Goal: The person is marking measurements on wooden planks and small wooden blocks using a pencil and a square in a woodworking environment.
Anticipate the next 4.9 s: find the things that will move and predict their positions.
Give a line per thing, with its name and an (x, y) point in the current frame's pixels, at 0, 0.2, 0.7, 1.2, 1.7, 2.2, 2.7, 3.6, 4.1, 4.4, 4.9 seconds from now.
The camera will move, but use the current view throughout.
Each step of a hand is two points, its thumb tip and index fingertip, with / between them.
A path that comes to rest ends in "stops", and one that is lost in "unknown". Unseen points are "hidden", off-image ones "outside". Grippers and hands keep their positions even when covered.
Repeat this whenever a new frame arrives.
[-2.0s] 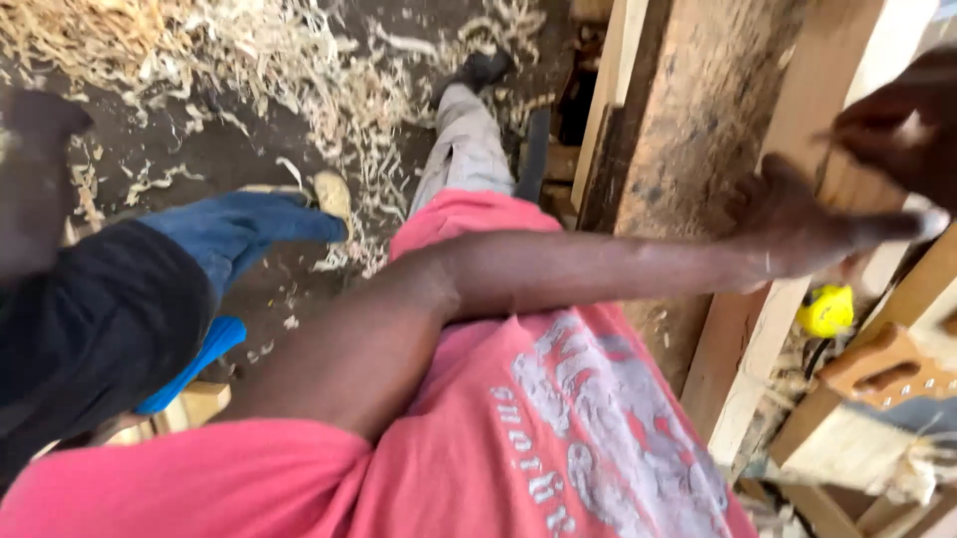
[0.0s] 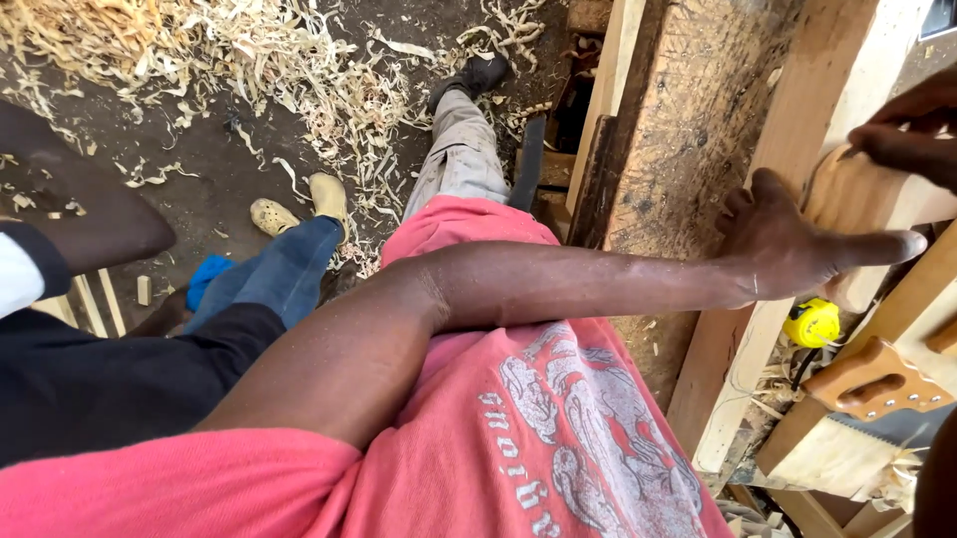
stack of curved wooden blocks: (863, 206) (861, 212) (869, 202) (902, 184) outside outside outside outside outside outside outside
left hand: (907, 250)/(783, 201) (908, 245)/(774, 193) (916, 248)/(800, 214) outside/(778, 165) (847, 127)/(842, 58) (787, 101)/(861, 32) (850, 67)/(864, 35) (944, 132)/outside (913, 123)/outside (918, 126)/outside (922, 127)/outside
right hand: (850, 133)/(867, 131) (802, 152)/(818, 139) unknown

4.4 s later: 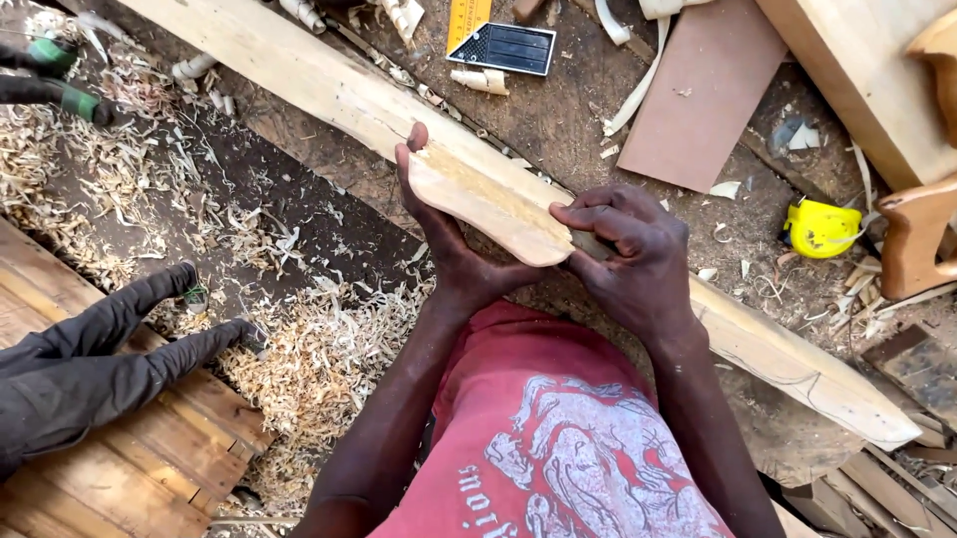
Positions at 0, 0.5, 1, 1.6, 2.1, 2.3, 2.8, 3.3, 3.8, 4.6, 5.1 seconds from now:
short pencil: hidden hidden hidden hidden hidden hidden hidden hidden (508, 317) (521, 324) (529, 329)
left hand: (568, 257)/(392, 152) (569, 258)/(401, 152) (565, 259)/(392, 170) (575, 236)/(397, 182) (570, 247)/(393, 184) (530, 296)/(364, 199) (409, 298)/(419, 160) (442, 210)/(520, 144) (436, 191)/(488, 163) (425, 195)/(483, 163) (443, 198)/(496, 175)
right hand: (555, 234)/(558, 212) (565, 230)/(553, 210) (560, 249)/(542, 218) (569, 262)/(557, 228) (538, 303)/(567, 246) (521, 310)/(575, 234) (514, 292)/(563, 230) (587, 324)/(643, 257) (497, 312)/(558, 293) (542, 256)/(543, 243) (529, 303)/(570, 283)

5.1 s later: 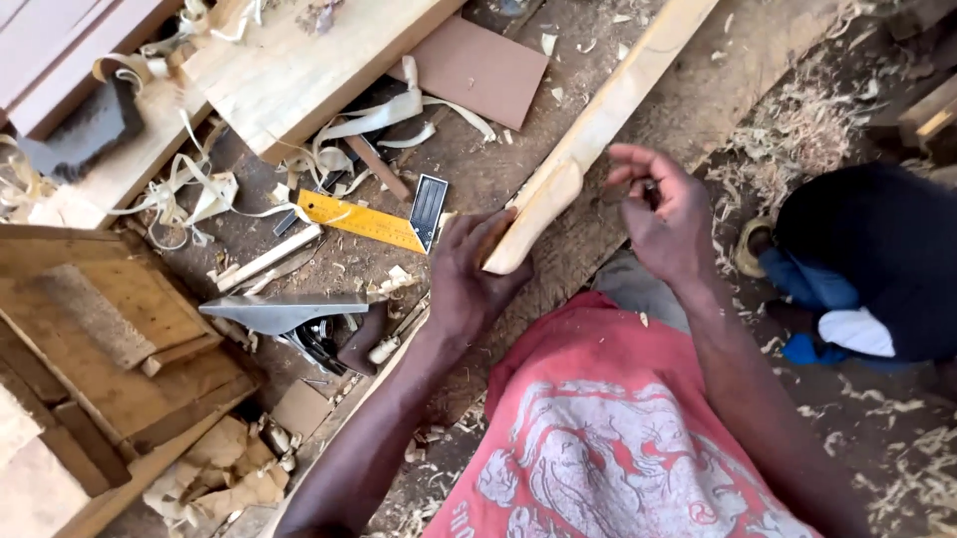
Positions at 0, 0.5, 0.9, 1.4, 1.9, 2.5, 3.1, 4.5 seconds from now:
short pencil: (650, 191) (669, 182) (626, 183) (579, 159) (578, 140) (614, 173) (610, 175) (587, 170)
left hand: (527, 251)/(512, 205) (538, 255)/(527, 207) (526, 262)/(513, 209) (536, 269)/(503, 202) (520, 245)/(507, 201) (531, 246)/(517, 205) (527, 254)/(515, 206) (524, 245)/(509, 198)
right hand: (626, 192)/(610, 155) (643, 187)/(646, 158) (621, 185)/(648, 178) (575, 169)/(581, 154) (586, 148)/(580, 141) (612, 174)/(604, 161) (611, 177)/(617, 163) (584, 167)/(575, 151)

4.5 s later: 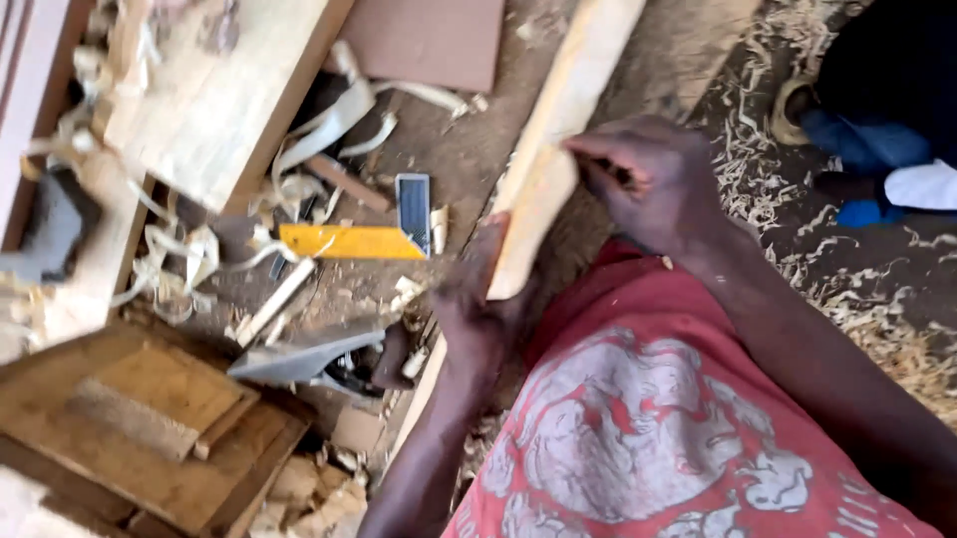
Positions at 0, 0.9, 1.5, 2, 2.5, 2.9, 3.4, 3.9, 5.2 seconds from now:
stack of curved wooden blocks: (532, 221) (532, 214) (532, 218) (534, 218) (541, 218) (537, 235) (558, 263) (534, 259) (534, 234)
short pencil: (586, 155) (579, 195) (560, 232) (565, 260) (598, 234) (544, 195) (552, 200) (537, 201) (549, 315)
left hand: (532, 259)/(502, 215) (533, 253)/(510, 218) (537, 255)/(509, 220) (543, 258)/(511, 220) (543, 257)/(519, 219) (551, 265)/(516, 228) (585, 259)/(535, 237) (579, 242)/(535, 203) (578, 234)/(523, 199)
right hand: (581, 152)/(566, 137) (587, 210)/(583, 202) (561, 239)/(564, 231) (558, 266)/(555, 262) (614, 238)/(606, 221) (613, 177)/(574, 201) (609, 192)/(578, 212) (565, 203)/(560, 210) (531, 301)/(520, 310)

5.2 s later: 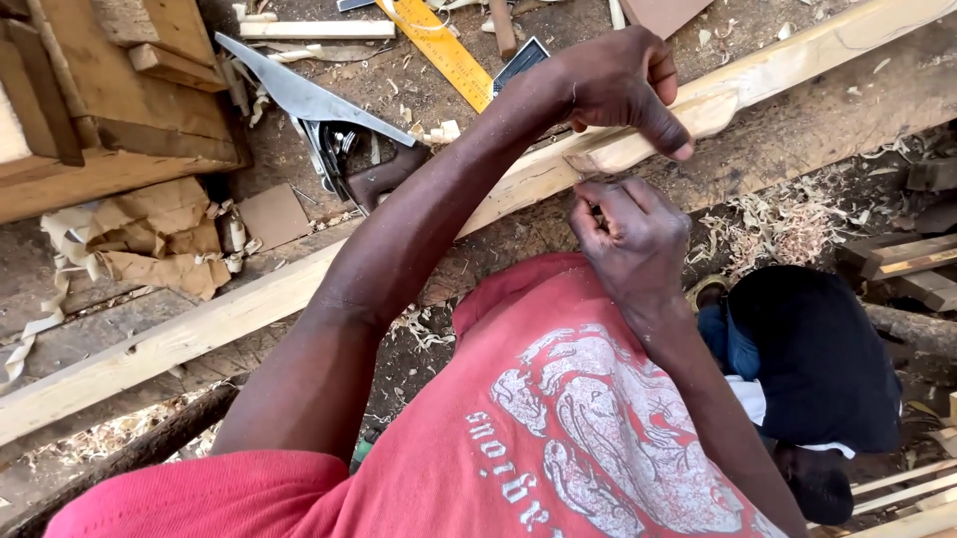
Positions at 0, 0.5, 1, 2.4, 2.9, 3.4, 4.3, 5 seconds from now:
stack of curved wooden blocks: (646, 138) (646, 139) (651, 132) (664, 128) (681, 115) (686, 104) (684, 113) (672, 112)
short pencil: (595, 212) (626, 179) (662, 161) (717, 126) (730, 99) (739, 75) (671, 168) (610, 170)
left hand: (689, 157)/(662, 104) (681, 158)/(660, 107) (675, 153)/(663, 106) (697, 158)/(670, 90) (717, 140)/(678, 81) (720, 128)/(678, 76) (710, 144)/(680, 82) (701, 141)/(675, 85)
right hand: (588, 192)/(579, 189) (638, 182)/(629, 178) (652, 156)/(664, 170) (705, 150)/(722, 133) (727, 120)/(730, 112) (743, 102)/(742, 92) (672, 164)/(672, 174) (610, 193)/(615, 207)

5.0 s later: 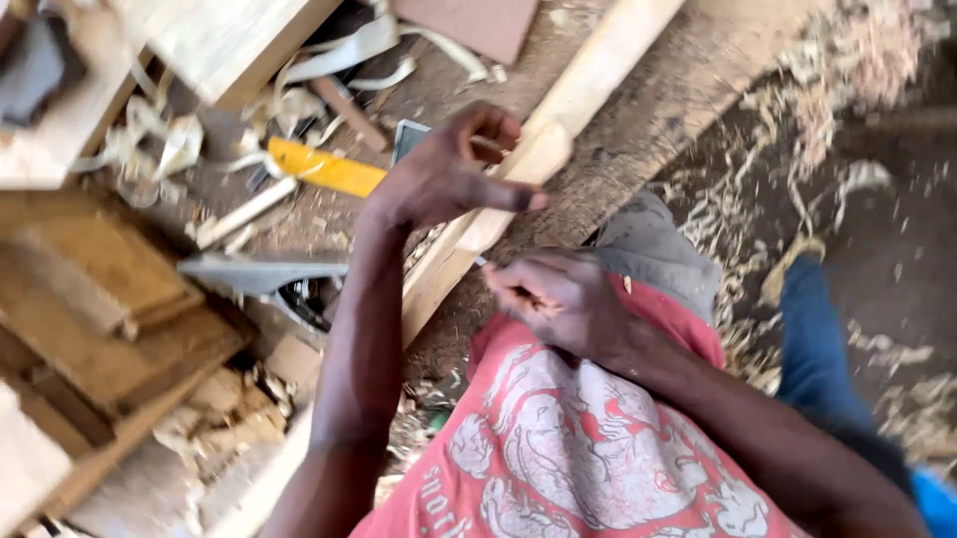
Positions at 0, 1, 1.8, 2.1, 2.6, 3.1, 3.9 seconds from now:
stack of curved wooden blocks: (516, 179) (506, 204) (515, 200) (519, 190) (453, 114) (397, 63) (409, 78)
short pencil: (483, 263) (495, 262) (575, 189) (594, 157) (628, 152) (614, 138) (596, 92)
left hand: (544, 205)/(517, 140) (537, 223)/(495, 171) (536, 220)/(519, 149) (538, 212)/(527, 154) (466, 125)/(462, 109) (409, 101)/(385, 54) (392, 113)/(402, 53)
right hand: (494, 283)/(503, 293) (500, 271)/(505, 275) (579, 168)/(583, 169) (599, 159)/(603, 149) (604, 147)/(617, 133) (588, 139)/(591, 119) (581, 117)/(588, 112)

